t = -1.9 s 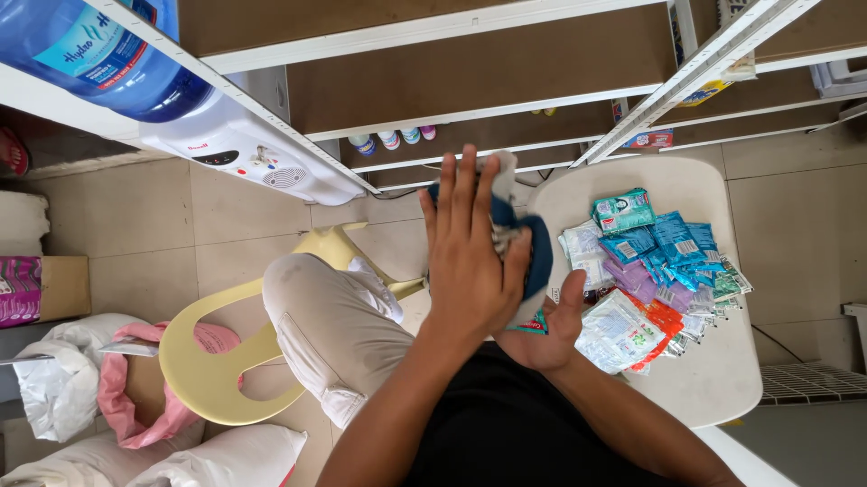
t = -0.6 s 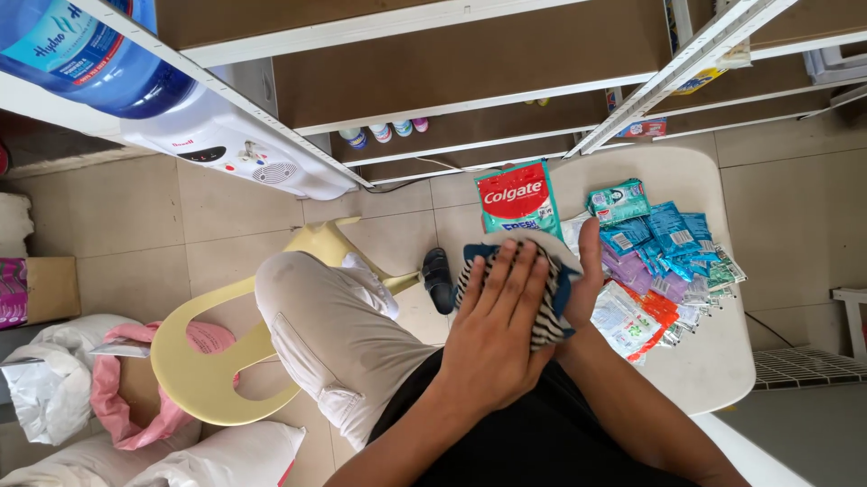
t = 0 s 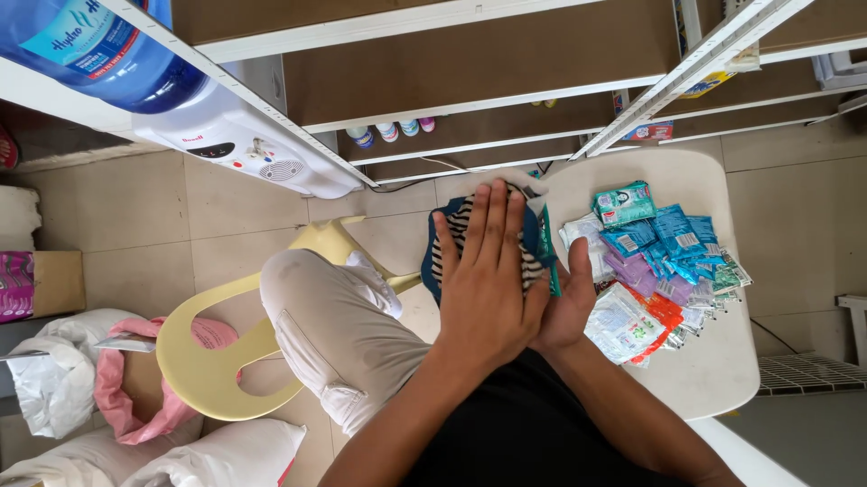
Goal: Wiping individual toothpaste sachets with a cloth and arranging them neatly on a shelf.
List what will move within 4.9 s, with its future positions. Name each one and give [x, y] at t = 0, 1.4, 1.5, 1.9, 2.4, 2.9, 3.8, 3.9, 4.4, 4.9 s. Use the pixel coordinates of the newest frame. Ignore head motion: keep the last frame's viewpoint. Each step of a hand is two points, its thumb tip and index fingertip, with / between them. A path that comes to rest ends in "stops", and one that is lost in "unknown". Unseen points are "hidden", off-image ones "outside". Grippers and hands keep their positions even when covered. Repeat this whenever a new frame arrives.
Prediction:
blue and white striped cloth: [481, 246] [499, 249] [516, 263] [514, 255] [504, 261] [523, 276] [510, 272] [506, 274] [484, 233] [504, 248]
red and teal Colgate sachet: [542, 246] [556, 240] [525, 202] [514, 198] [536, 224] [528, 214] [542, 219] [544, 220] [535, 260] [546, 240]
left hand: [551, 274]/[514, 195] [568, 287]/[521, 199] [579, 312]/[561, 225] [567, 308]/[563, 215] [538, 316]/[543, 232] [547, 341]/[576, 267] [526, 332]/[557, 263] [514, 337]/[547, 273] [522, 275]/[510, 184] [545, 293]/[524, 208]
right hand: [580, 244]/[512, 222] [611, 268]/[534, 223] [618, 254]/[552, 206] [622, 260]/[528, 217] [639, 246]/[528, 217] [596, 257]/[629, 222] [647, 224]/[541, 196] [642, 221]/[537, 200] [604, 256]/[509, 221] [617, 250]/[533, 211]

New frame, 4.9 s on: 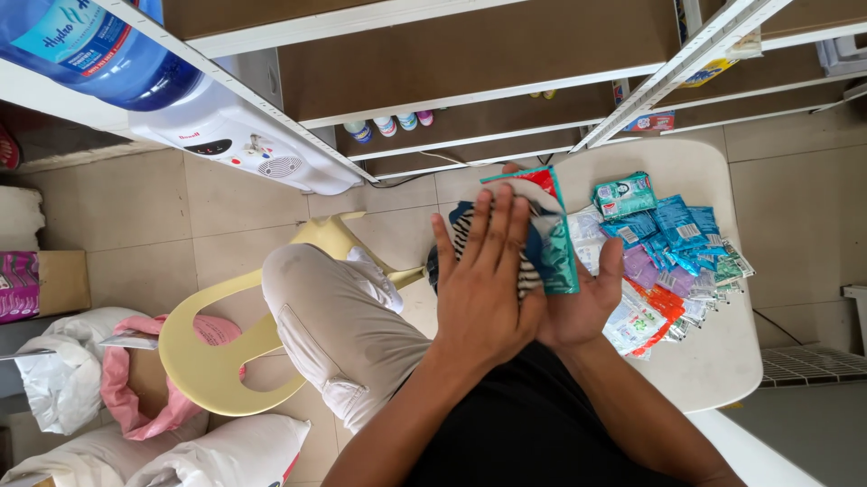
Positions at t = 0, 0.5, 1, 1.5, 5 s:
blue and white striped cloth: [499, 241] [515, 246] [520, 263] [504, 213] [456, 211]
red and teal Colgate sachet: [542, 233] [529, 193] [515, 201] hidden outside
left hand: [540, 287]/[519, 200] [564, 298]/[574, 214] [544, 313]/[570, 246] [570, 239]/[540, 168] [460, 214]/[449, 209]
right hand: [614, 242]/[529, 203] [631, 229]/[558, 202] [628, 217]/[540, 220] [594, 231]/[525, 197] outside

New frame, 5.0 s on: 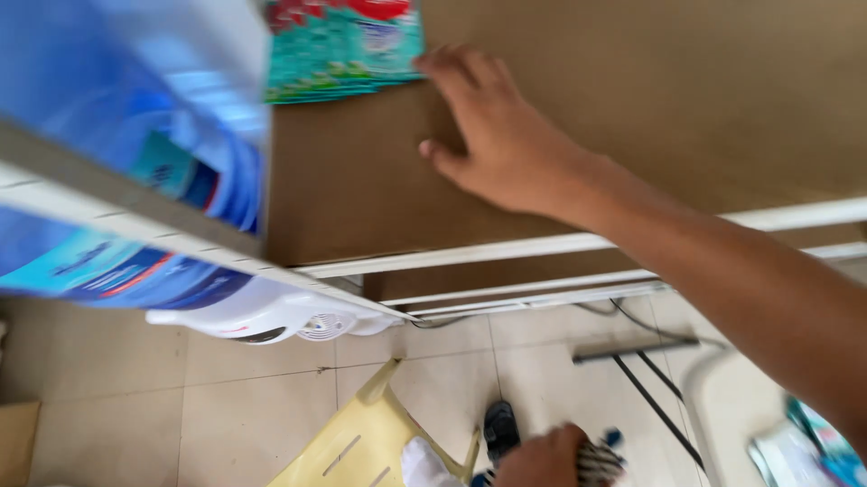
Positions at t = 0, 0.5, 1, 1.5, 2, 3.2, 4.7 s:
blue and white striped cloth: [593, 460] [538, 441] [500, 434] [527, 445] outside outside outside
teal Colgate sachet with a woman's picture: [821, 433] [821, 433] [821, 433] [843, 435] outside hidden outside
left hand: [610, 477]/[574, 446] [557, 453]/[533, 427] [517, 442]/[494, 425] [548, 447]/[524, 436] outside outside outside
right hand: [435, 147]/[416, 65] [775, 405]/[772, 389] [786, 426]/[843, 432] [780, 443]/[815, 431] outside outside outside

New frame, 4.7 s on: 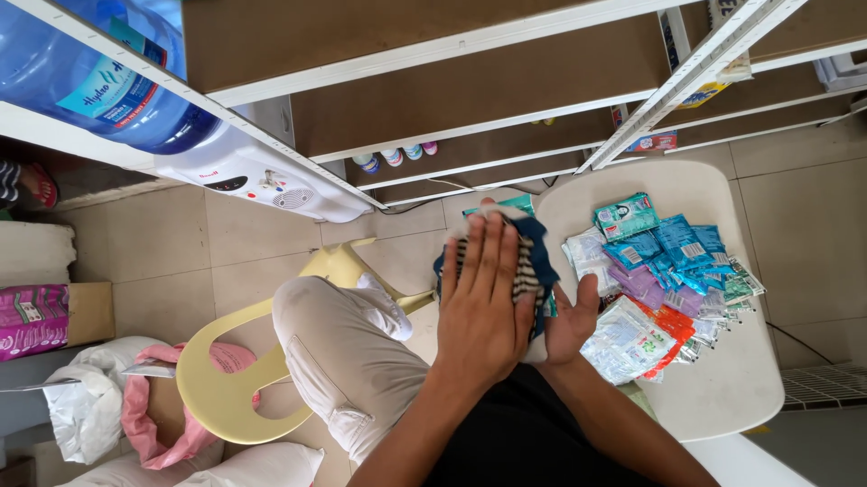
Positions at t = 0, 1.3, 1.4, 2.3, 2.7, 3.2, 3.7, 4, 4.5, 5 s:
blue and white striped cloth: [501, 268] [526, 276] [507, 259] [511, 276] [496, 255] [520, 285] [503, 265] [505, 283] [516, 283] [501, 273]
teal Colgate sachet with a woman's picture: [518, 237] [521, 221] [551, 298] [523, 219] [533, 242] [526, 225] [521, 210] [535, 235] [524, 219] [526, 228]
left hand: [539, 295]/[520, 230] [551, 302]/[573, 241] [543, 286]/[559, 223] [539, 294]/[545, 230] [534, 285]/[542, 224] [534, 309]/[561, 252] [555, 298]/[566, 236] [550, 318]/[561, 278] [560, 320]/[569, 285] [546, 311]/[558, 280]
right hand: [607, 283]/[561, 257] [634, 270]/[569, 244] [623, 273]/[551, 241] [616, 244]/[548, 234] [609, 245]/[545, 225] [629, 244]/[555, 234] [613, 254]/[565, 229] [642, 236]/[551, 232] [630, 246]/[564, 224] [623, 250]/[540, 220]

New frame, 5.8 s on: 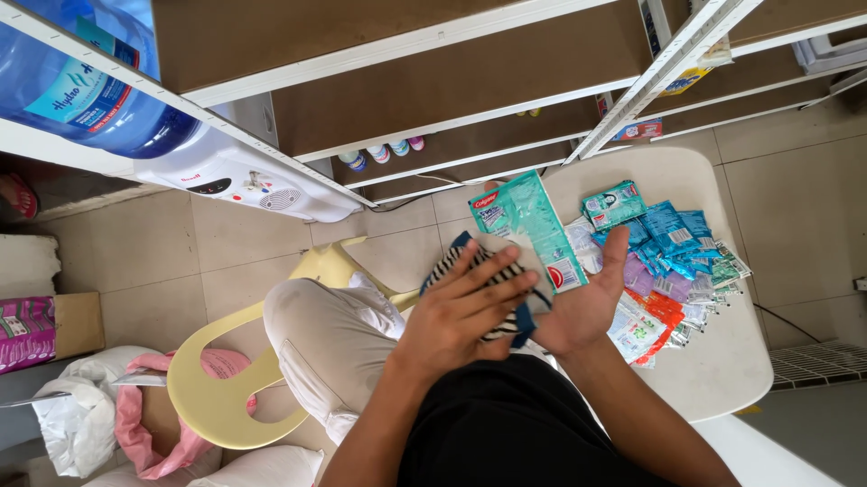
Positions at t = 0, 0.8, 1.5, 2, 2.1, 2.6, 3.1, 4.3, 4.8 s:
blue and white striped cloth: [482, 287] [474, 275] [458, 269] [485, 285] [476, 270] [430, 258] [445, 266] [438, 266] [437, 268]
teal Colgate sachet with a woman's picture: [528, 238] [529, 241] [531, 257] [529, 246] [534, 247] [521, 257] [512, 268] [504, 272] [501, 285]
left hand: [523, 324]/[531, 290] [525, 294]/[528, 249] [509, 284]/[506, 233] [531, 292]/[522, 238] [517, 277]/[504, 224] [397, 246]/[410, 231] [472, 245]/[456, 231] [443, 235]/[444, 241] [463, 251]/[445, 247]
right hand: [634, 224]/[526, 210] [631, 243]/[542, 215] [627, 254]/[523, 218] [617, 259]/[547, 226] [619, 257]/[537, 228] [586, 263]/[520, 225] [548, 298]/[499, 234] [540, 288]/[488, 241] [534, 283]/[486, 244]

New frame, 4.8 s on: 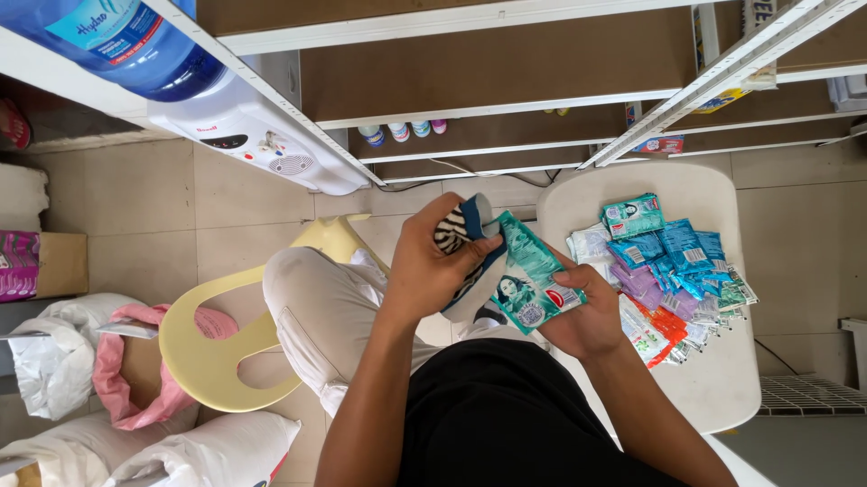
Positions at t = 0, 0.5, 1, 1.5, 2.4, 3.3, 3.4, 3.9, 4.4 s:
blue and white striped cloth: [470, 250] [471, 246] [484, 258] [523, 268] [519, 263] [532, 263] [524, 272] [533, 277] [508, 263]
teal Colgate sachet with a woman's picture: [530, 276] [527, 280] [528, 247] [529, 213] [521, 210] [542, 209] [547, 218] [533, 207] [548, 228]
left hand: [500, 236]/[482, 229] [506, 242]/[485, 236] [483, 262]/[454, 211] [556, 308]/[556, 221] [548, 308]/[563, 221] [541, 317]/[580, 259] [534, 323]/[576, 272] [551, 334]/[592, 275] [527, 316]/[568, 261]
right hand: [560, 279]/[515, 234] [557, 287]/[517, 247] [551, 282]/[518, 231] [603, 263]/[573, 238] [622, 245]/[569, 220] [663, 232]/[557, 209] [667, 232]/[554, 212] [647, 235]/[548, 214] [677, 227]/[545, 199]

